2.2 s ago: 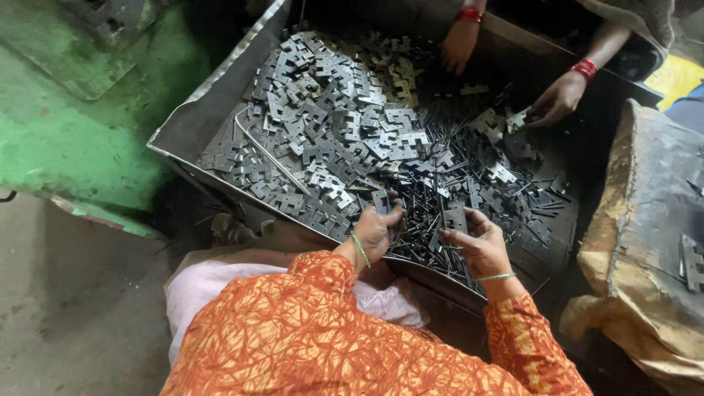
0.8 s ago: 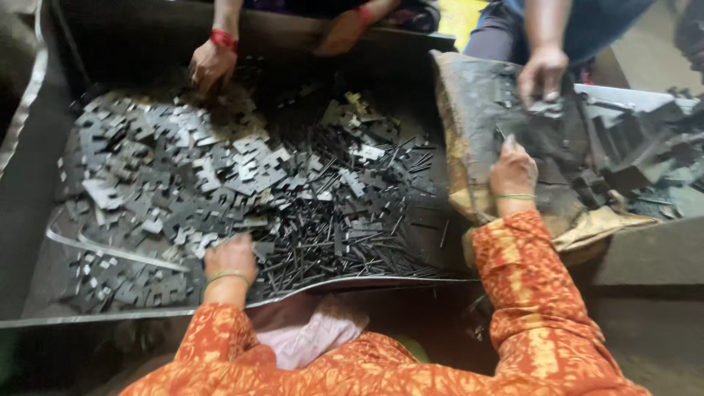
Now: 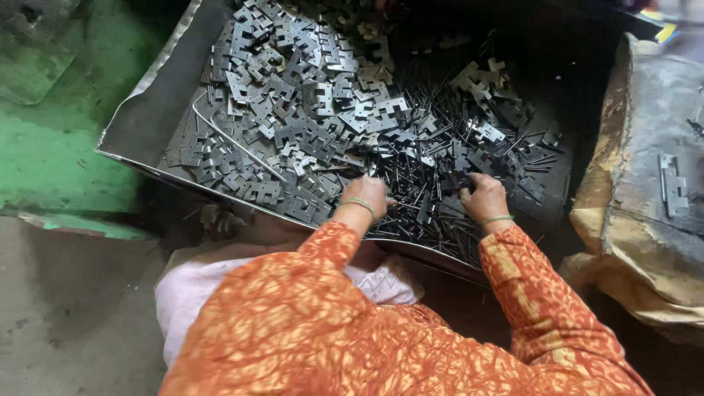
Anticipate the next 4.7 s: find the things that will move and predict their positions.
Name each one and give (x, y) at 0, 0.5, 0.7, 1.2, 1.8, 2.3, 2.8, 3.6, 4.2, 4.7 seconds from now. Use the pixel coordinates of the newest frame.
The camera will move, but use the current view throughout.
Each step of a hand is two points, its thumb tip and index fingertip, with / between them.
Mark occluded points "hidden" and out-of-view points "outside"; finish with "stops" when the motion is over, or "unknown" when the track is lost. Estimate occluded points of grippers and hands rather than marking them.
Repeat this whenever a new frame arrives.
U-shaped bent metal rod: (233, 141) (233, 141) (233, 141) (233, 141) (231, 159) (222, 154) stops
notched steel hinge leaf: (462, 181) (504, 187) (494, 175) (443, 190) outside (685, 195) stops
notched steel hinge leaf: hidden hidden hidden hidden hidden hidden hidden hidden (371, 170) (327, 181)
left hand: (393, 198)/(377, 191) (425, 197)/(415, 191) (399, 153)/(399, 155) (385, 198)/(374, 180) (316, 193)/(318, 185) (360, 161)/(356, 157) (387, 207)/(378, 177) (379, 195)/(381, 181) (350, 175)/(341, 164) (326, 168)/(328, 152)
right hand: (460, 184)/(467, 170) (503, 189)/(506, 176) (491, 180)/(494, 163) (451, 204)/(447, 185) (691, 199)/outside (460, 206)/(452, 188) (456, 210)/(450, 195) (463, 196)/(463, 184) (444, 195)/(427, 175) (431, 200)/(413, 179)

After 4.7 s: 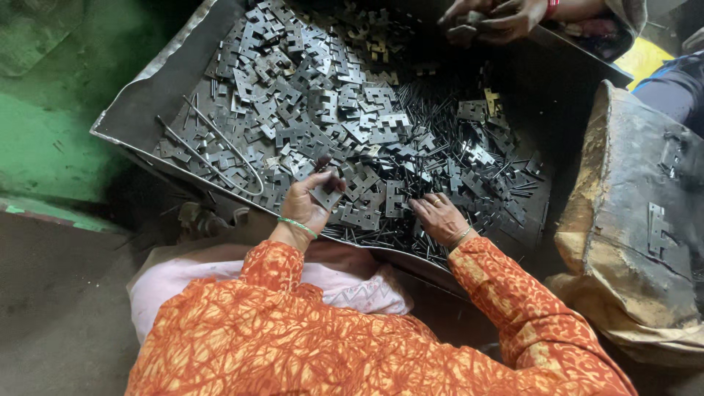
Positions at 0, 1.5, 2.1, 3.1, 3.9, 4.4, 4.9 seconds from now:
notched steel hinge leaf: (327, 189) (421, 207) (627, 218) (653, 233) (653, 233) hidden hidden
notched steel hinge leaf: hidden hidden hidden hidden (415, 209) (479, 210) (622, 218)
left hand: (324, 177)/(326, 161) (414, 190)/(416, 193) (381, 196)/(378, 182) (395, 190)/(397, 191) (393, 184)/(405, 186) (347, 202)/(347, 193) (374, 194)/(379, 190)
right hand: (420, 217)/(405, 195) (430, 222)/(432, 200) (588, 222)/(590, 209) (445, 243)/(436, 226) (427, 217)/(427, 201) (483, 223)/(490, 204) (610, 236)/(614, 218)

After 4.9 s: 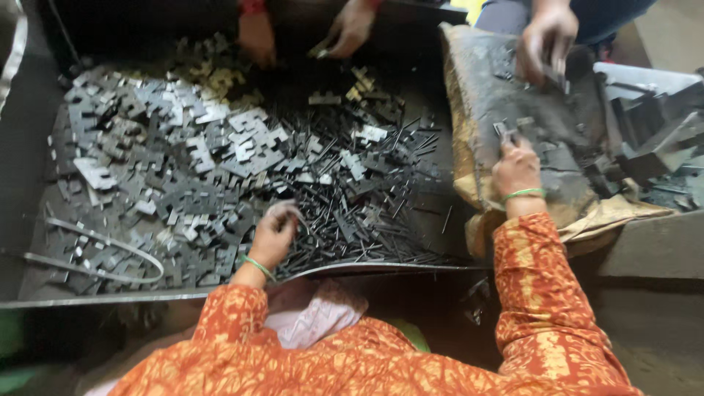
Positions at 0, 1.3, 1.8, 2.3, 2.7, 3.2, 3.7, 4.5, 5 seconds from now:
notched steel hinge leaf: hidden (390, 183) (335, 203) (521, 138) (522, 148) stops
notched steel hinge leaf: hidden hidden hidden hidden hidden (378, 227) (371, 187) (371, 199) (336, 199)
left hand: (286, 213)/(290, 206) (328, 213)/(324, 211) (332, 204)/(325, 199) (275, 252)/(278, 251) (298, 225)/(298, 212) (295, 206)/(297, 189) (301, 230)/(294, 220) (289, 199)/(292, 205) (291, 207)/(291, 203)
right hand: (506, 154)/(503, 137) (398, 178)/(393, 165) (351, 214)/(340, 191) (523, 151)/(525, 124) (373, 218)/(369, 201) (373, 238)/(365, 210) (382, 186)/(380, 179) (375, 195)/(367, 184) (342, 202)/(335, 185)

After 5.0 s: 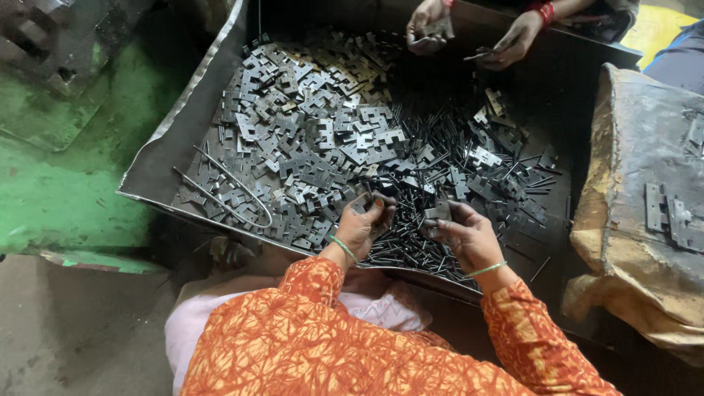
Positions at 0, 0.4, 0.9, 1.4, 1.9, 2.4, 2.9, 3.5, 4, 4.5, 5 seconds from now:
notched steel hinge leaf: (439, 213) (415, 234) outside outside stops
notched steel hinge leaf: hidden hidden hidden (356, 195) (395, 199) (377, 208) (430, 217) (683, 193) (684, 197) hidden hidden
notched steel hinge leaf: hidden hidden hidden hidden hidden hidden hidden hidden hidden (478, 213) (446, 216)
left hand: (389, 207)/(390, 203) (405, 213)/(407, 216) (361, 216)/(367, 205) (354, 178)/(365, 173) (401, 209)/(390, 197) (402, 196)/(407, 197) (419, 200)/(421, 205) (351, 223)/(363, 213) (344, 189)/(337, 166) (372, 239)/(372, 237) (385, 238)/(385, 239)
right hand: (441, 218)/(438, 200) (421, 247)/(417, 221) outside (456, 218)/(469, 189) (462, 218)/(465, 209) (461, 213)/(459, 196) (434, 234)/(432, 211) (662, 212)/(677, 176) (533, 193)/(533, 172) (463, 249)/(480, 209) (436, 219)/(438, 204)

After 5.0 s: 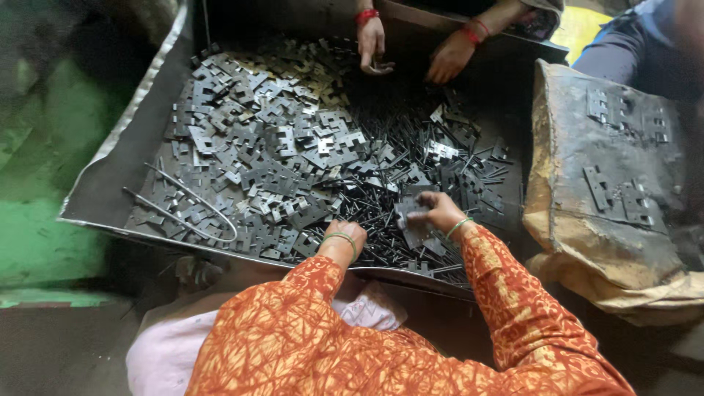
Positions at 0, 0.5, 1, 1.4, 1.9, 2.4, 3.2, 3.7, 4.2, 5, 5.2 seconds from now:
notched steel hinge leaf: (411, 213) (431, 200) (421, 228) (424, 215) (385, 225) (551, 186) (599, 187) stops
notched steel hinge leaf: hidden hidden hidden hidden hidden hidden (394, 214) (448, 220) (426, 194) (500, 183) (638, 173)
left hand: (355, 240)/(355, 241) (373, 252)/(363, 240) (364, 241)/(365, 234) (375, 215)/(378, 211) (381, 199)/(380, 202) (318, 216)/(323, 205) (313, 175)/(310, 167) (350, 209)/(347, 203) (350, 178)/(349, 179) (317, 246)/(315, 244) (316, 243)/(310, 233)
right hand: (402, 217)/(403, 202) (429, 199)/(424, 191) (421, 230)/(416, 220) (435, 221)/(431, 208) (400, 242)/(392, 222) (553, 197)/(567, 173) (398, 223)/(397, 201) (450, 227)/(450, 213) (433, 198)/(432, 181) (498, 201)/(504, 178) (617, 189)/(636, 157)

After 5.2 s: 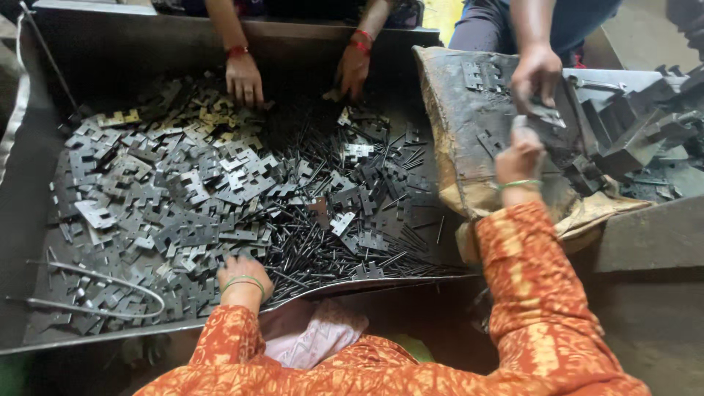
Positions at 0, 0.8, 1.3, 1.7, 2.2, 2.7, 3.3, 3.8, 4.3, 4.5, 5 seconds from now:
notched steel hinge leaf: (519, 125) (507, 146) (507, 146) (507, 146) (507, 146) (507, 146) hidden hidden hidden hidden hidden
notched steel hinge leaf: hidden (348, 198) (393, 192) (336, 206) (352, 200) (376, 213) (306, 238) (484, 149) (501, 149) (501, 149) hidden
left hand: (263, 275)/(254, 267) (297, 240)/(287, 233) (281, 222)/(277, 220) (302, 226)/(305, 224) (308, 233)/(298, 232) (314, 237)/(305, 238) (278, 220)/(307, 229) (255, 260)/(254, 249) (259, 259)/(254, 253) (278, 241)/(273, 238) (260, 229)/(246, 210)
right hand: (509, 142)/(515, 111) (352, 217)/(348, 212) (394, 191)/(390, 184) (342, 235)/(333, 233) (365, 211)/(365, 196) (376, 212)/(375, 205) (324, 259)/(309, 240) (481, 161)/(489, 136) (455, 156)/(447, 144) (372, 235)/(372, 223) (343, 226)/(331, 214)

